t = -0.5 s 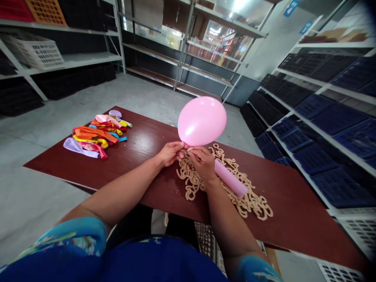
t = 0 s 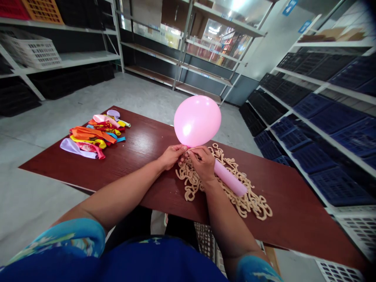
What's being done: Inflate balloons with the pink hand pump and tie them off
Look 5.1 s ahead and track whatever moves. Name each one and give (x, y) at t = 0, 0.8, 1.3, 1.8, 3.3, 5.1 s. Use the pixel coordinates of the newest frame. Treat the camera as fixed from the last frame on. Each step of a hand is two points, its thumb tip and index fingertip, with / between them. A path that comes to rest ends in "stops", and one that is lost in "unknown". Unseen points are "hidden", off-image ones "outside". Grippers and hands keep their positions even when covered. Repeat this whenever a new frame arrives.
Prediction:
pink balloon: (197, 121) (207, 128) (200, 114) (217, 125) (187, 123) (188, 123)
beige string piece: (186, 152) (170, 139) (181, 146) (179, 146) (180, 148) (182, 149)
left hand: (188, 147)/(188, 152) (181, 143)/(181, 148) (183, 146)/(178, 149) (182, 147)/(177, 148) (179, 147)/(180, 151) (182, 146)/(182, 151)
right hand: (192, 152)/(190, 152) (171, 133)/(168, 125) (186, 145)/(181, 143) unknown

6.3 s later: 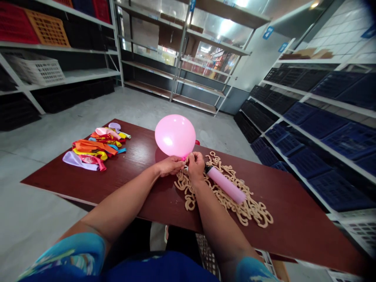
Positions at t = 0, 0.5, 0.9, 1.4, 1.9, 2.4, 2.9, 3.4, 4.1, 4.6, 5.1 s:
pink balloon: (175, 136) (183, 130) hidden hidden hidden hidden hidden hidden hidden hidden hidden
lavender balloon: (115, 126) (115, 126) (115, 126) (130, 132) (149, 138) (170, 146) (193, 156) (176, 153) (146, 147) (148, 148) (153, 150)
pink hand pump: (223, 183) (223, 183) (223, 183) (223, 183) (223, 183) (223, 183) (223, 183) (223, 183) (217, 175) (200, 177) (196, 175)
beige string piece: (186, 163) (179, 153) hidden hidden hidden hidden hidden hidden hidden hidden hidden
left hand: (188, 163)/(183, 167) (180, 150)/(180, 153) unknown
right hand: (191, 153)/(191, 155) (186, 153)/(185, 155) (184, 156)/(184, 155) (183, 157)/(182, 156) (182, 157)/(181, 156) (184, 153)/(176, 157) (184, 155)/(183, 153) (180, 160)/(185, 148) (221, 187)/(229, 181) (208, 191)/(211, 179) (204, 188)/(207, 177)

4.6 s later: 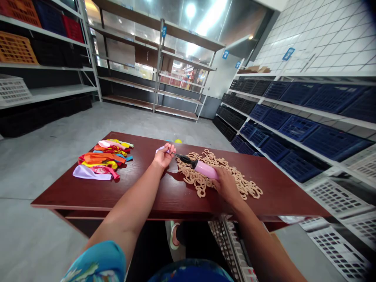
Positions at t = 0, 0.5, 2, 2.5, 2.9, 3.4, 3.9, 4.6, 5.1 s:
lavender balloon: (161, 150) (165, 151) (171, 136) (181, 81) (195, 84) (194, 105) (189, 60) (193, 74) (196, 91)
pink hand pump: (204, 168) (201, 167) (187, 151) (197, 147) (198, 149) stops
left hand: (170, 147)/(168, 145) (175, 149)/(172, 145) (170, 131)/(167, 126) (170, 96)/(171, 94) (182, 102)/(181, 99) (186, 112)/(186, 121) (180, 76)/(176, 90) (185, 91)/(181, 103) (187, 103)/(185, 114)
right hand: (213, 179)/(213, 168) (209, 176)/(210, 167) (191, 161)/(193, 154) (194, 158)/(197, 152) (191, 159)/(196, 154) stops

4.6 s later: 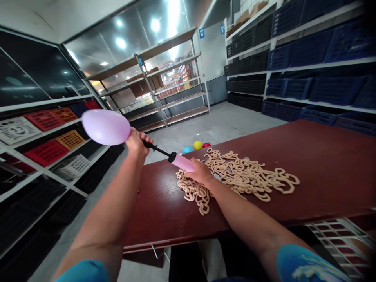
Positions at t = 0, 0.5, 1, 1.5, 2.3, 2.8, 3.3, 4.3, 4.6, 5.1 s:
lavender balloon: (106, 127) (123, 132) (94, 132) (123, 137) (97, 128) (116, 137) (94, 125) (90, 129) (124, 137) (59, 122)
left hand: (134, 126)/(138, 136) (147, 131)/(150, 141) (129, 130)/(131, 139) (148, 135)/(152, 144) (132, 128)/(135, 138) (145, 136)/(149, 146) (133, 127)/(136, 136) (132, 130)/(135, 139) (155, 139)/(158, 147) (119, 127)/(121, 137)

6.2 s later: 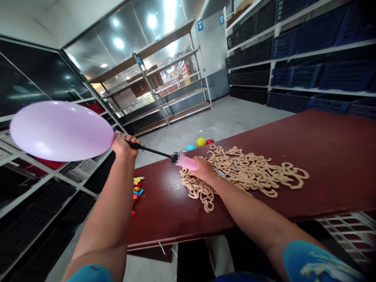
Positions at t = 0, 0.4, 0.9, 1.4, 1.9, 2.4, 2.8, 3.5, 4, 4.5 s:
lavender balloon: (62, 131) (123, 134) (66, 134) (124, 136) (67, 134) (123, 141) (90, 144) (122, 145) (68, 142) (121, 144)
left hand: (118, 130)/(122, 139) (155, 138)/(158, 146) (125, 136)/(124, 142) (159, 141)/(159, 148) (127, 137)/(126, 142) (158, 144)/(158, 150) (137, 143)/(136, 149) (159, 146)/(159, 151) (126, 140)/(126, 146) (158, 146)/(158, 151)

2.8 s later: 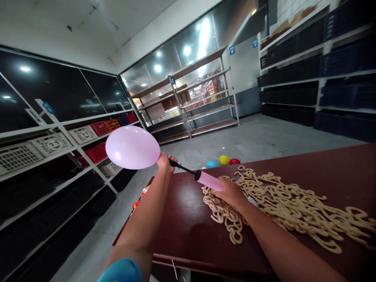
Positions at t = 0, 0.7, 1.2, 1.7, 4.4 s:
lavender balloon: (133, 147) (155, 152) (120, 144) (154, 151) (218, 159)
pink hand pump: (209, 181) (211, 180) (210, 181) (211, 181) (246, 199)
left hand: (167, 152)/(166, 157) (186, 157)/(185, 163) (159, 148)/(158, 154) (185, 157)/(185, 163) (215, 192)/(213, 188)
right hand: (217, 191)/(218, 183) (217, 191)/(219, 182) (217, 190)/(219, 183) (217, 191)/(220, 184) (209, 190)/(208, 183)

